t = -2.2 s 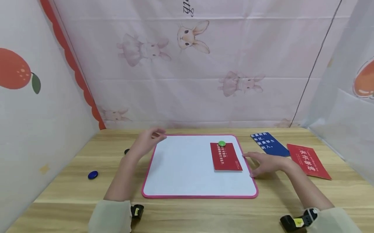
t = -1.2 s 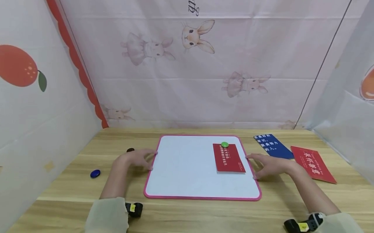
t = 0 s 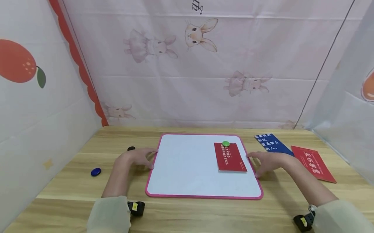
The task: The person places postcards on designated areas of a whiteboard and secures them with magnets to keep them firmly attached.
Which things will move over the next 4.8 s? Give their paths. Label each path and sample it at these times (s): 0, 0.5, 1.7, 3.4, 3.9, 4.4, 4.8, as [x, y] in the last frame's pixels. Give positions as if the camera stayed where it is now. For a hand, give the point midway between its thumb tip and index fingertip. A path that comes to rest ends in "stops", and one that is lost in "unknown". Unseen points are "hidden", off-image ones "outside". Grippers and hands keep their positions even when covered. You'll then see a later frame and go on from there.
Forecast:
red postcard with four large characters: [313, 164] [313, 164] [312, 164] hidden hidden hidden [272, 147]
right hand: [248, 166] [251, 161] [313, 158] unknown

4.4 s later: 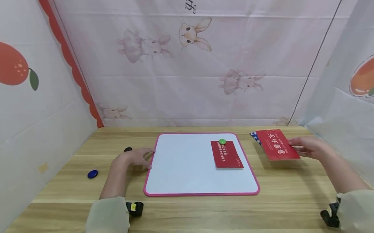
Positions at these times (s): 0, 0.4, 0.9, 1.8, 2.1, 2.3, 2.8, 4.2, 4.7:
red postcard with four large characters: hidden [267, 143] [255, 142] [237, 141] [232, 142] [228, 142] [221, 143] [200, 151] [198, 153]

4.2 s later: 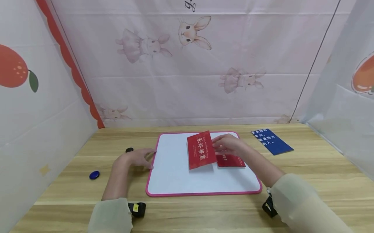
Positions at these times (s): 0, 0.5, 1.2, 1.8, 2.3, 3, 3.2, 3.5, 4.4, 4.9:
right hand: [209, 142] [207, 145] [207, 148] [205, 149] [205, 149] [211, 140] [220, 138] [231, 143] [240, 158] [244, 161]

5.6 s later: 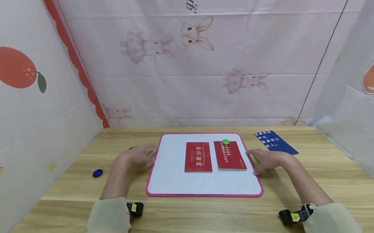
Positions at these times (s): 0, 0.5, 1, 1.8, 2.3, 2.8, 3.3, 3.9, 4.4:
black round magnet: [131, 148] [131, 148] [131, 148] [132, 151] [132, 151] [135, 147] [143, 142] [155, 140] [165, 138]
left hand: [154, 153] [137, 142] [129, 146] [130, 151] [130, 152] [133, 149] [141, 143] [153, 141] [163, 140]

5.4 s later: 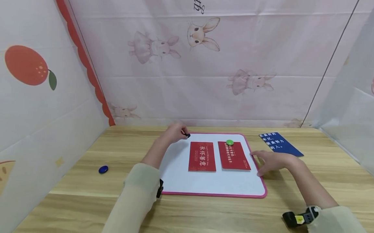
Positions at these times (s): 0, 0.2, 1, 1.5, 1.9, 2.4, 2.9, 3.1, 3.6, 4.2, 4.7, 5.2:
black round magnet: [187, 135] [189, 136] [196, 138] [201, 140] stops
left hand: [185, 137] [187, 138] [194, 140] [199, 142] [200, 142] [201, 142] [201, 141] [201, 142] [199, 138] [173, 136] [160, 148] unknown

